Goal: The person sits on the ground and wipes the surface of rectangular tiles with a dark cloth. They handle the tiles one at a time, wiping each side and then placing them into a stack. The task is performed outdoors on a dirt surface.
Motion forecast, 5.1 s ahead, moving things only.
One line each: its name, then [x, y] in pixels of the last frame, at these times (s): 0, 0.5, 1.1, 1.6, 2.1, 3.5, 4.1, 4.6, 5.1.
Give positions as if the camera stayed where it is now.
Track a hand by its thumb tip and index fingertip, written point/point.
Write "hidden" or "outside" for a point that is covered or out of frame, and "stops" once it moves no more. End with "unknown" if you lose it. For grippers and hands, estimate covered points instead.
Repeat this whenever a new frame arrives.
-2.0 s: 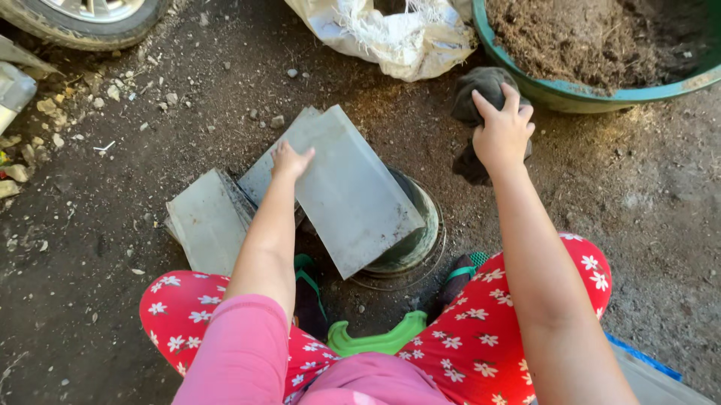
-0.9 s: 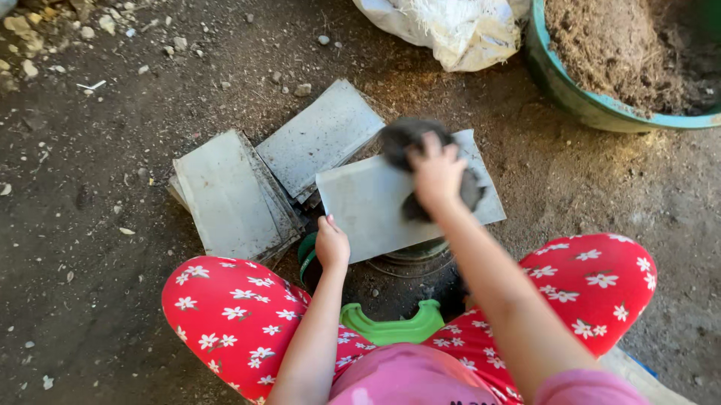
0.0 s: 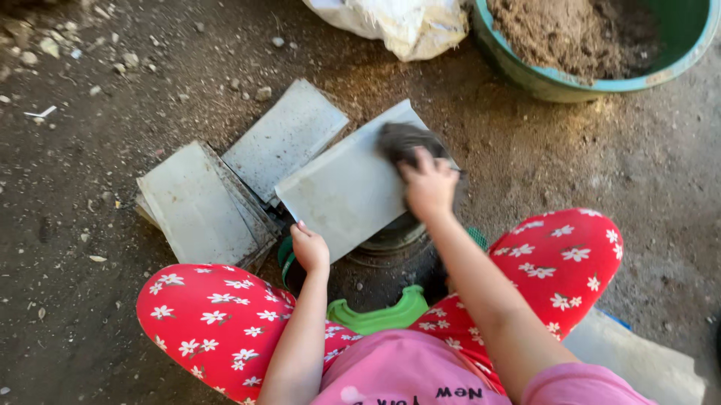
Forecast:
dark cloth: [412, 155] [486, 77] [463, 97] [498, 149] [480, 140] [368, 150] [486, 123] [499, 103] [521, 77]
gray rectangular tile: [358, 186] [363, 166] [362, 159] [376, 190] [372, 174] [377, 182] [366, 182] stops
left hand: [300, 219]/[303, 224] [280, 179]/[283, 175] [283, 182]/[285, 181] [356, 243]/[367, 237] [307, 221]/[293, 209] [317, 215]/[316, 217] [309, 220]/[310, 225] [365, 236]/[364, 235] [388, 152]/[410, 95]
right hand: [414, 179]/[400, 165] [488, 92]/[475, 58] [465, 103]/[447, 86] [518, 132]/[516, 98] [507, 125]/[504, 88] [357, 168]/[350, 163] [470, 112]/[466, 97] [519, 94]/[512, 65] [531, 86]/[527, 51]

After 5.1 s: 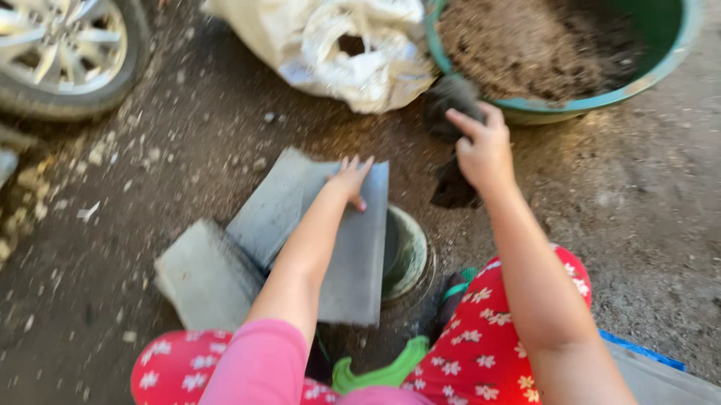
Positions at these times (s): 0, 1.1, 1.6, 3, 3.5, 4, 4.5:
dark cloth: [454, 135] [343, 211] [324, 236] [437, 184] [294, 182] [202, 275] [385, 198]
gray rectangular tile: [344, 242] [334, 260] [343, 249] [343, 252] [259, 247] [304, 237] [278, 240]
left hand: [362, 212]/[375, 155] [282, 277]/[267, 275] [286, 279]/[284, 287] [279, 280]/[289, 284] [213, 293]/[217, 293] [249, 292]/[251, 288] [234, 289]/[241, 295]
right hand: [467, 141]/[452, 112] [361, 222]/[339, 207] [309, 245]/[292, 235] [437, 182]/[431, 159] [333, 190]/[305, 181] [256, 280]/[224, 279] [404, 169]/[385, 141]

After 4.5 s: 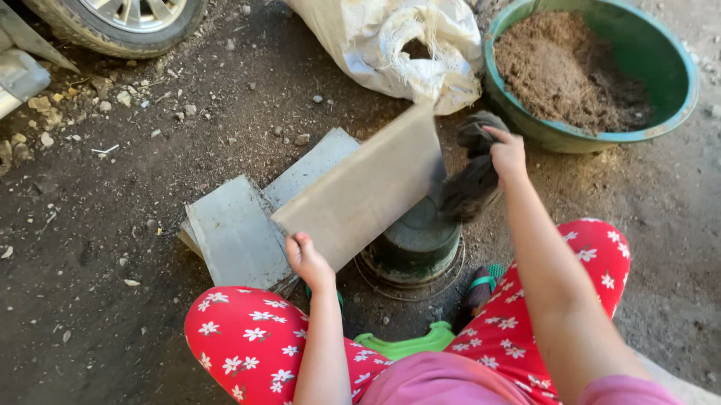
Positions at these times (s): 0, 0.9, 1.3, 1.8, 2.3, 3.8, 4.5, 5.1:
dark cloth: [475, 166] [406, 216] [428, 234] stops
gray rectangular tile: [360, 191] [285, 126] [422, 134] outside outside outside outside outside
left hand: [302, 233]/[307, 240] [298, 222]/[291, 223] [358, 222]/[361, 209] [363, 164]/[369, 155] [343, 204]/[335, 196] [324, 227]/[319, 220] [318, 227]/[314, 217] [317, 232]/[311, 221]
right hand: [492, 146]/[479, 120] [415, 221]/[398, 199] [440, 189]/[438, 174] outside outside outside outside outside/[568, 378]

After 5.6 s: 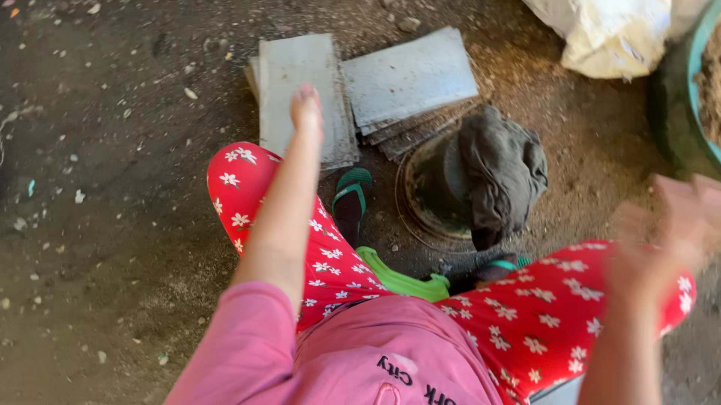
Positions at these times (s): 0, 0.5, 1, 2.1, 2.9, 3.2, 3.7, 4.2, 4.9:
dark cloth: [501, 171] [503, 161] [502, 168] [496, 167] [436, 168] [537, 146] [474, 119] [567, 113] [504, 163]
gray rectangular tile: [295, 96] [304, 100] [301, 88] [388, 92] [483, 166] [456, 178] [474, 170] [472, 169] [479, 168]
left hand: [311, 74]/[317, 84] [277, 157]/[271, 163] [255, 133]/[253, 133] [327, 56]/[325, 57] [389, 143]/[391, 137] [386, 139]/[388, 142] [393, 146]/[395, 146] [395, 145]/[398, 149] [394, 154]/[394, 157]
right hand: [565, 195]/[592, 172] [465, 168]/[470, 154] [464, 169]/[468, 152] [464, 173]/[474, 148] [420, 186]/[412, 160] [519, 153]/[518, 132] [462, 143]/[454, 131] [559, 110]/[556, 104] [494, 182]/[486, 169]

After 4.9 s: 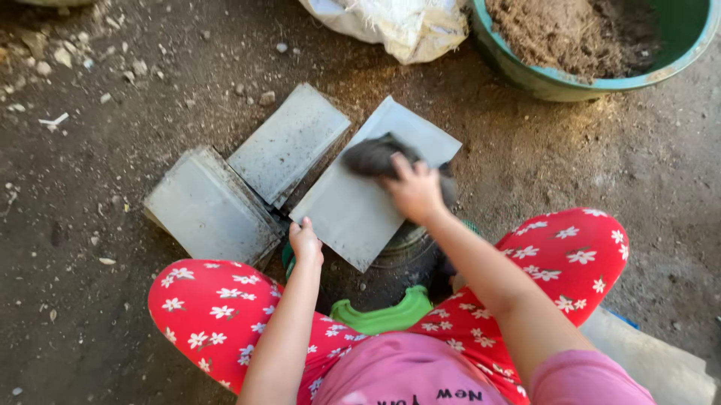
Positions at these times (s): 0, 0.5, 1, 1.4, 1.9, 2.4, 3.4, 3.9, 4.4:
dark cloth: [394, 166] [489, 104] [435, 99] [517, 91] [489, 101] [389, 123] [416, 85] [419, 151] [459, 59]
gray rectangular tile: [375, 183] [372, 180] [372, 180] [380, 182] [373, 166] [373, 190] [383, 183] [364, 193] [366, 169]
left hand: [305, 210]/[307, 212] [366, 271]/[370, 274] [430, 86]/[452, 82] [383, 100]/[368, 62] [338, 155]/[294, 141] [317, 210]/[315, 218] [305, 211]/[302, 212] [298, 212]/[295, 213] [293, 179]/[294, 173]
right hand: [394, 188]/[383, 180] [499, 98]/[486, 76] [466, 118]/[451, 94] [508, 100]/[500, 74] [490, 106]/[480, 83] [398, 149]/[379, 127] [419, 103]/[404, 91] [421, 170]/[407, 157] [468, 79]/[446, 56]

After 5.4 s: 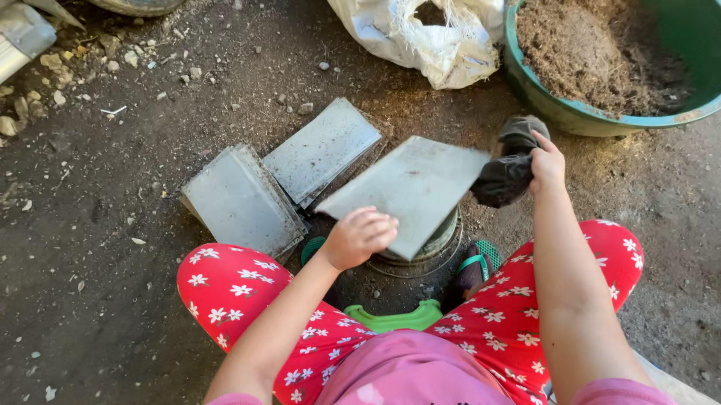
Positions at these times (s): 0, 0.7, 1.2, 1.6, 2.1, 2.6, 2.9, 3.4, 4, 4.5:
dark cloth: [509, 163] [425, 149] [398, 171] [509, 130] [354, 197] [484, 140] [433, 138] [500, 149] [530, 103] [533, 103]
gray rectangular tile: [406, 194] [391, 191] [407, 187] [402, 194] [409, 190] [397, 192] [391, 200] [396, 190] [405, 199] [408, 206]
left hand: [375, 237]/[387, 232] [349, 215]/[353, 214] [355, 224]/[357, 218] [353, 231]/[356, 226] [343, 228]/[345, 227] [344, 223]/[345, 222] [346, 222]/[347, 220] [349, 227]/[350, 229] [426, 172]/[415, 164] [405, 151]/[378, 125]
right hand: [526, 146]/[527, 118] [446, 148]/[430, 122] [390, 187]/[379, 169] [493, 120]/[485, 103] [346, 207]/[329, 192] [458, 118]/[459, 115] [419, 163]/[410, 151] [481, 160]/[469, 145] [547, 99]/[540, 71] [548, 97]/[540, 71]

